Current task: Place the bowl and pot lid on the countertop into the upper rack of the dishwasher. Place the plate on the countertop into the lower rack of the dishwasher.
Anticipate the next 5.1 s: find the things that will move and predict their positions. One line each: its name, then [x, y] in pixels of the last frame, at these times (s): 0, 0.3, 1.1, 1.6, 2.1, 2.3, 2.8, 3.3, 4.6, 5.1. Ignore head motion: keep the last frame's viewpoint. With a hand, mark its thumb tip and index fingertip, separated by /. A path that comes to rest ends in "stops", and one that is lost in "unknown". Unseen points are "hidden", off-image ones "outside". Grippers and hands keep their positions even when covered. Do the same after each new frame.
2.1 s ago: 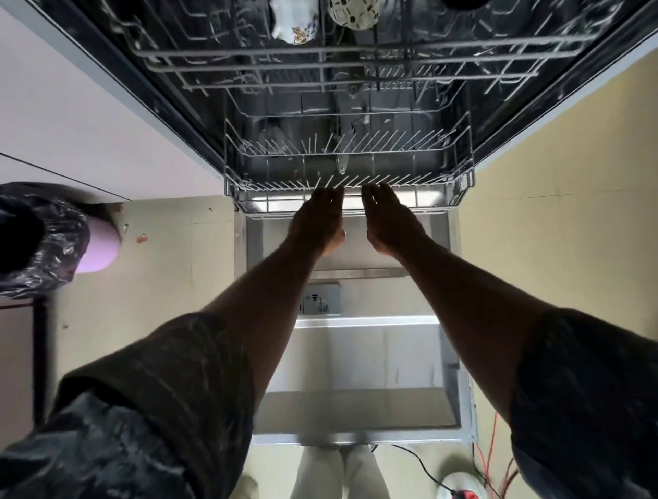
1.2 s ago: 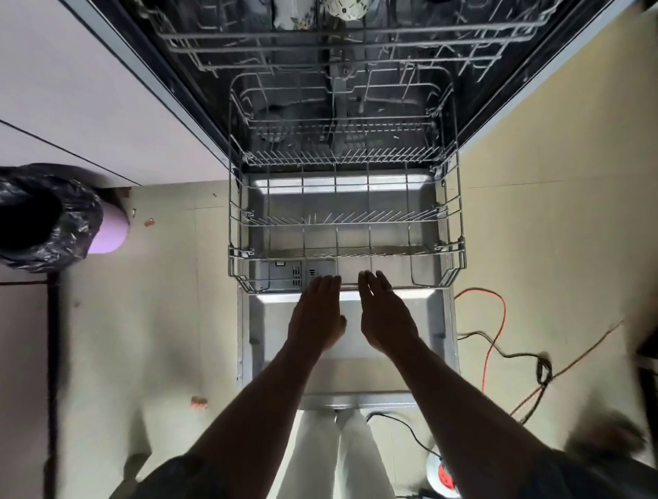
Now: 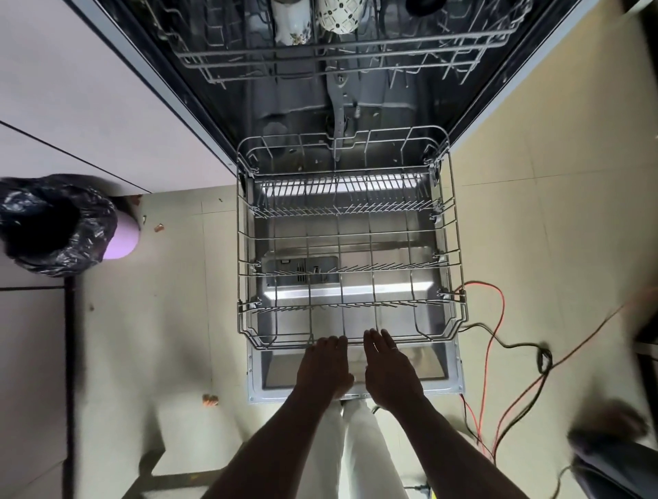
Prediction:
left hand: [349, 371]/[342, 335] [348, 382]/[343, 348] [334, 358]/[323, 328] [311, 359]/[275, 298] [104, 379]/[46, 283] outside outside outside outside outside
right hand: [374, 381]/[368, 343] [378, 398]/[371, 361] [362, 345]/[366, 322] [345, 338]/[363, 291] [178, 372]/[214, 284] [25, 334]/[72, 233] outside outside outside outside

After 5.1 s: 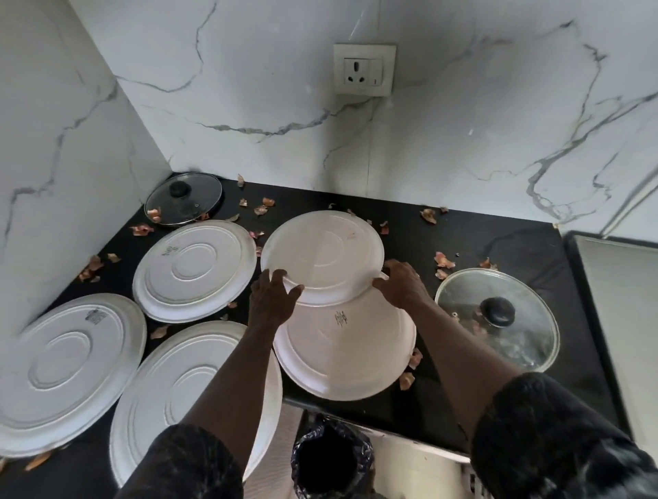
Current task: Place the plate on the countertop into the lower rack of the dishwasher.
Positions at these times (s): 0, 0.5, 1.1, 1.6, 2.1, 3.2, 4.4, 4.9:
white plate with red mark: [323, 257] [325, 258] [353, 274] [448, 320] [602, 454] outside outside outside
left hand: [301, 288]/[285, 275] [296, 277]/[273, 257] [314, 266]/[291, 249] [403, 282]/[376, 266] [547, 390]/[510, 356] outside outside outside
right hand: [372, 281]/[383, 267] [358, 267]/[378, 254] [396, 302]/[422, 280] [509, 357]/[531, 347] outside outside outside outside

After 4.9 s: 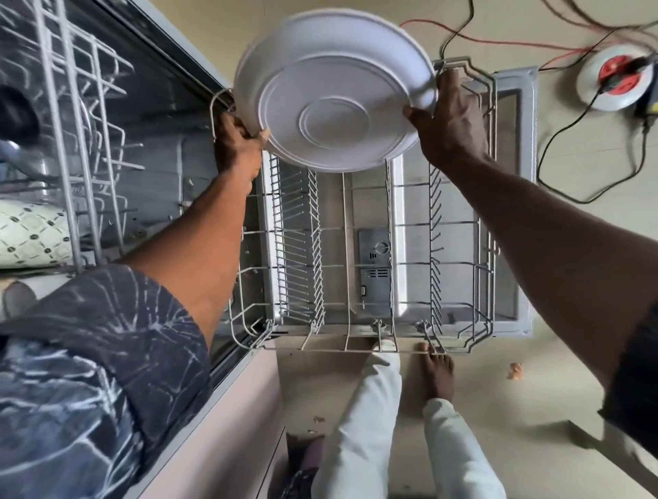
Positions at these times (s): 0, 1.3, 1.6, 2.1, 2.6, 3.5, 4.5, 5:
white plate with red mark: [335, 93] [340, 105] stops
left hand: [267, 129]/[243, 120] [343, 188]/[308, 161] [389, 281]/[312, 232] unknown
right hand: [408, 107]/[433, 86] [393, 176]/[405, 146] [411, 257]/[422, 190] unknown

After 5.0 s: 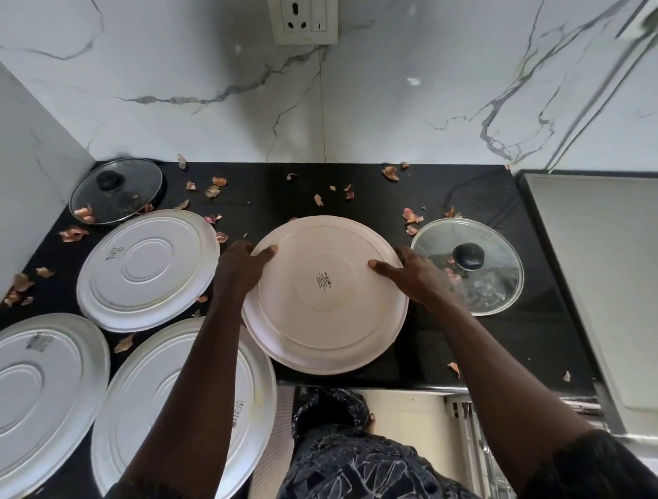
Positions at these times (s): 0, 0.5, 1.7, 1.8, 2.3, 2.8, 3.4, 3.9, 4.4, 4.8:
pale pinkish plate with black logo: [325, 293] [406, 293] outside outside outside outside outside outside outside outside
left hand: [272, 245]/[257, 250] [363, 233]/[344, 230] outside outside outside outside outside outside outside outside/[656, 480]
right hand: [370, 261]/[389, 258] [468, 270]/[478, 273] outside outside outside outside outside outside outside outside

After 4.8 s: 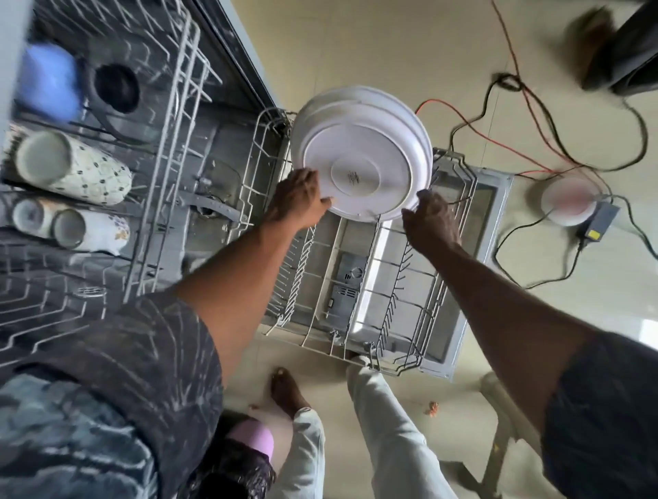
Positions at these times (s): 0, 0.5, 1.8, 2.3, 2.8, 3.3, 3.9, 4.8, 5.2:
left hand: [334, 196]/[312, 176] [346, 263]/[297, 208] unknown
right hand: [406, 210]/[419, 200] [373, 267]/[393, 225] outside outside outside outside outside unknown

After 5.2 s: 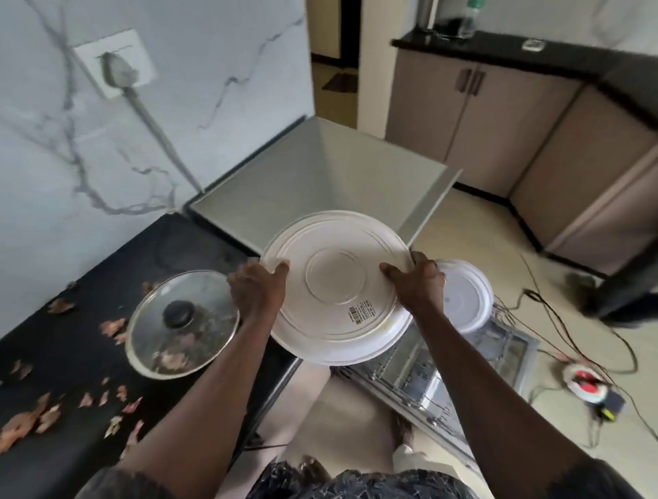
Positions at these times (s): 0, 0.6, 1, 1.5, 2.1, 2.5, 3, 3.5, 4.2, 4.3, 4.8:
white plate with barcode: [337, 286] [505, 283] [504, 288] [470, 288] [459, 292] [453, 296] stops
left hand: [282, 262]/[258, 267] [461, 252]/[442, 244] [463, 271]/[454, 255] [438, 274]/[432, 259] [429, 281]/[422, 265] [426, 283]/[419, 269] [426, 281]/[417, 269] [441, 300]/[435, 292] [470, 291]/[453, 269] [468, 289]/[450, 267] [373, 304]/[350, 280]
right hand: [383, 263]/[407, 257] [551, 292]/[570, 299] [536, 313]/[549, 318] [498, 309]/[504, 313] [487, 311]/[495, 315] [479, 316]/[493, 317] [480, 317]/[489, 319] [476, 327]/[476, 323] [473, 295]/[476, 283] [468, 294]/[471, 281] [394, 296]/[398, 279]

